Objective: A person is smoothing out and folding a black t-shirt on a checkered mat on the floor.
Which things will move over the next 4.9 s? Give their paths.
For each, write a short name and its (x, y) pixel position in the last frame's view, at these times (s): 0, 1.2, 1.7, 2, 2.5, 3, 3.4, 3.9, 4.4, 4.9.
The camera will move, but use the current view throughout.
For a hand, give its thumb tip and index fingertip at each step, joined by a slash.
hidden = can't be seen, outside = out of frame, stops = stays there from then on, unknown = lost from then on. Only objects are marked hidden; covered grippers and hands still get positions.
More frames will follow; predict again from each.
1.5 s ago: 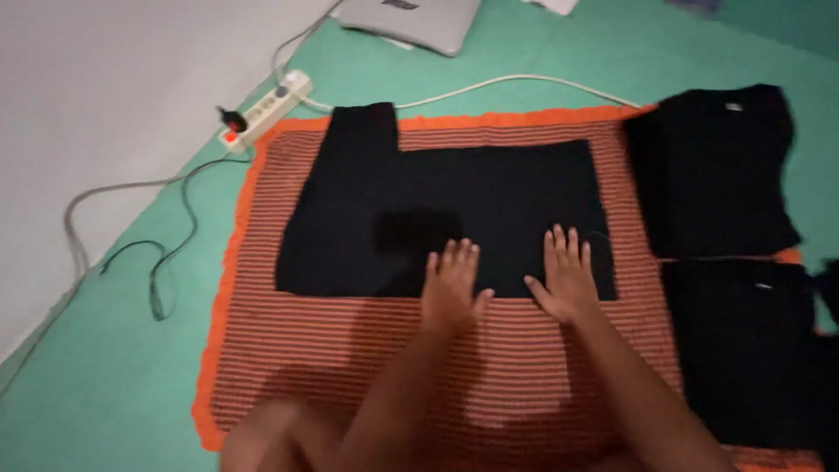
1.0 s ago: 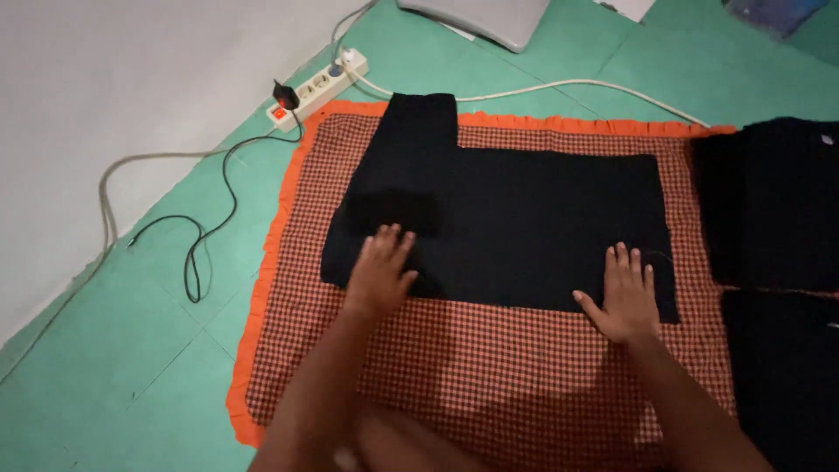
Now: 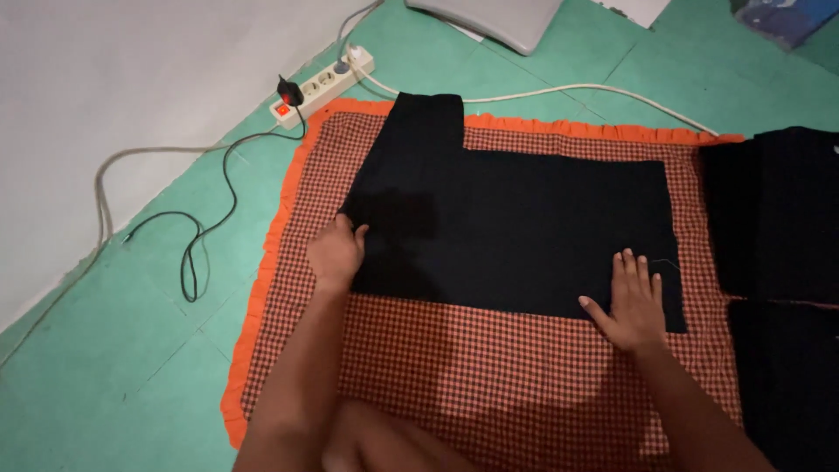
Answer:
left hand: (365, 229)/(345, 230) (342, 276)/(333, 280) (333, 278)/(321, 283) (390, 249)/(380, 225) (382, 270)/(355, 234) stops
right hand: (584, 300)/(618, 260) (472, 244)/(476, 225) (392, 291)/(393, 243) (393, 295)/(395, 243) (454, 210)/(475, 184) (460, 193)/(474, 174) (449, 192)/(452, 168) (446, 181)/(426, 169) (460, 182)/(431, 148) (426, 181)/(410, 153)

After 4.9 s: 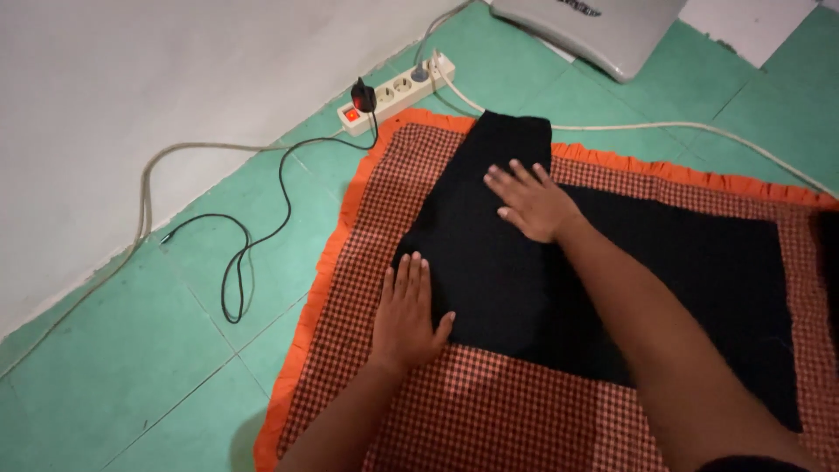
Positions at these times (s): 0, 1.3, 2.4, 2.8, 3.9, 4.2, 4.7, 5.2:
left hand: (451, 313)/(422, 266) (365, 274)/(365, 271) (405, 318)/(422, 284) (405, 313)/(424, 276) (647, 379)/(665, 337) (666, 362)/(672, 314) (660, 365)/(662, 313) (644, 370)/(646, 319)
right hand: (503, 211)/(489, 177) (449, 283)/(454, 236) (440, 324)/(454, 257) (578, 342)/(600, 291) (676, 355)/(698, 311) (751, 368)/(770, 327) (703, 368)/(741, 324) (678, 360)/(717, 320)

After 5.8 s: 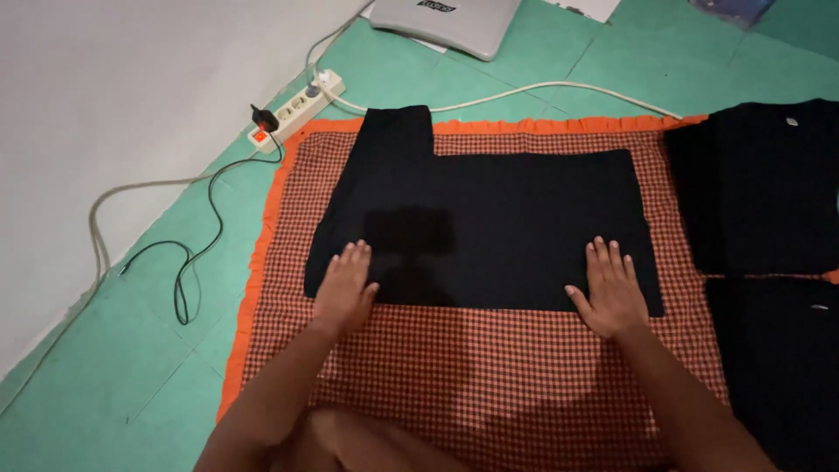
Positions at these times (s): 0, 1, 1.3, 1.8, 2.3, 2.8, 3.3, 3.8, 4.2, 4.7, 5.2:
left hand: (375, 287)/(367, 248) (389, 254)/(354, 217) (390, 255)/(351, 218) (390, 254)/(351, 217) (388, 254)/(349, 220) stops
right hand: (570, 289)/(591, 249) (419, 228)/(406, 204) (421, 198)/(417, 167) (388, 173)/(384, 151) (383, 196)/(368, 178) (380, 193)/(377, 157) (429, 207)/(428, 174) (384, 209)/(374, 188) (385, 185)/(385, 159) (400, 188)/(410, 168) (395, 195)/(392, 178)

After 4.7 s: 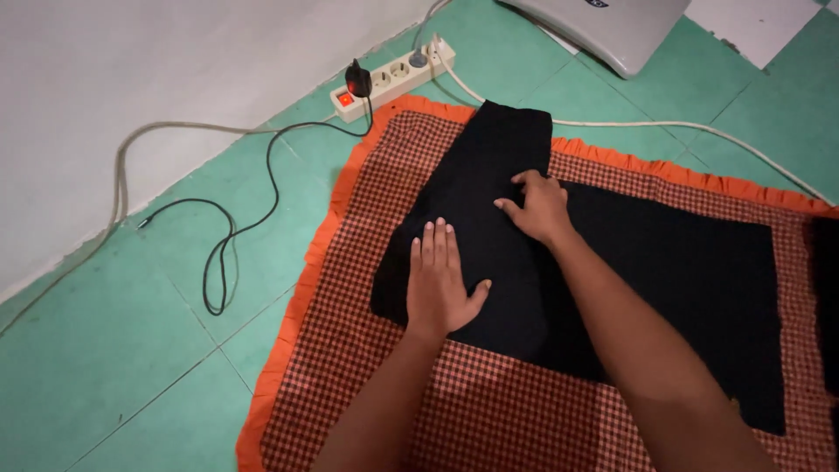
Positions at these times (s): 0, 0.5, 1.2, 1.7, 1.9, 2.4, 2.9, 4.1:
left hand: (484, 284)/(448, 228) (483, 283)/(446, 228) (485, 282)/(448, 228) (484, 282)/(447, 228) (486, 281)/(448, 227) (486, 285)/(448, 230) (462, 275)/(455, 245) (414, 299)/(422, 309)
right hand: (501, 204)/(516, 183) (502, 214)/(504, 195) (493, 207)/(486, 163) (496, 198)/(490, 175) (498, 201)/(486, 181) (506, 215)/(480, 195) (497, 266)/(472, 253) (509, 339)/(504, 337)

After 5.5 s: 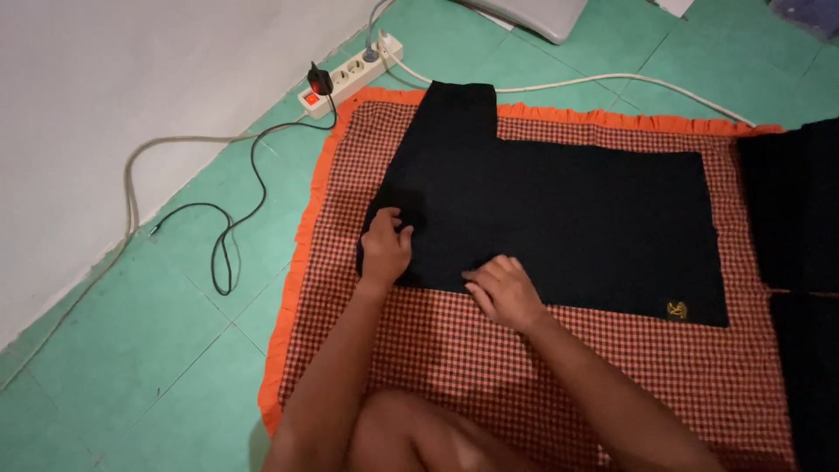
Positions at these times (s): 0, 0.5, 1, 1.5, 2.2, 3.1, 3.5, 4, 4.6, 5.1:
left hand: (408, 227)/(397, 213) (419, 237)/(421, 214) (459, 246)/(452, 210) (420, 239)/(389, 199) (419, 241)/(390, 201) (416, 239)/(387, 200) (415, 237)/(387, 201) (417, 237)/(388, 202) (426, 231)/(421, 185) (495, 158)/(501, 140)
right hand: (467, 284)/(469, 282) (451, 266)/(470, 221) (454, 271)/(478, 218) (446, 271)/(486, 218) (450, 286)/(477, 223) (538, 297)/(526, 259) (545, 286)/(535, 245) (637, 263)/(647, 220) (679, 207)/(690, 199) (656, 198)/(668, 138)

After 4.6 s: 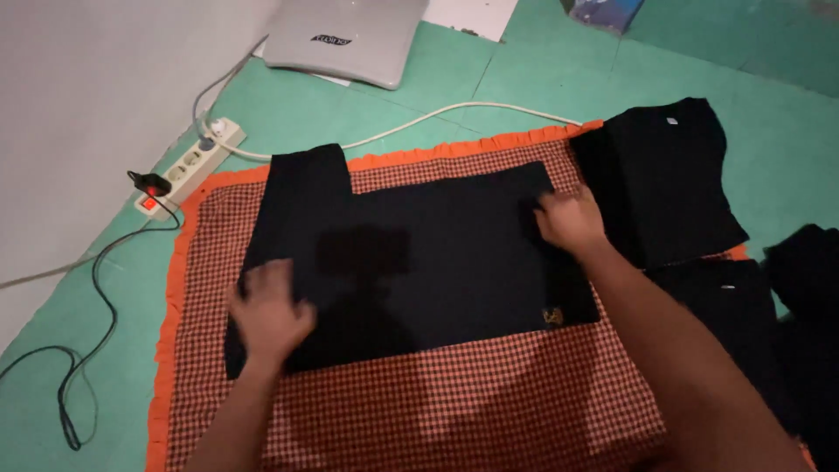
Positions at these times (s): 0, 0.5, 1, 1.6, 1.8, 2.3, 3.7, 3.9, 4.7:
black t-shirt with small yellow logo: (406, 265) (406, 265) (411, 260) (417, 293) (418, 290) (407, 292) (402, 306) (399, 308) (391, 313)
left hand: (305, 304)/(286, 261) (365, 210)/(367, 191) (349, 200)/(349, 191) (334, 281)/(340, 272) (336, 293)/(340, 293) (333, 303)/(337, 302) (247, 290)/(242, 274) (236, 289)/(243, 275) (251, 289)/(245, 281)
right hand: (539, 216)/(546, 207) (522, 209)/(519, 152) (525, 188)/(525, 178) (573, 233)/(573, 235) (556, 250)/(561, 249) (559, 268)/(563, 260) (340, 260)/(356, 240) (325, 241)/(335, 234) (285, 413)/(283, 404)

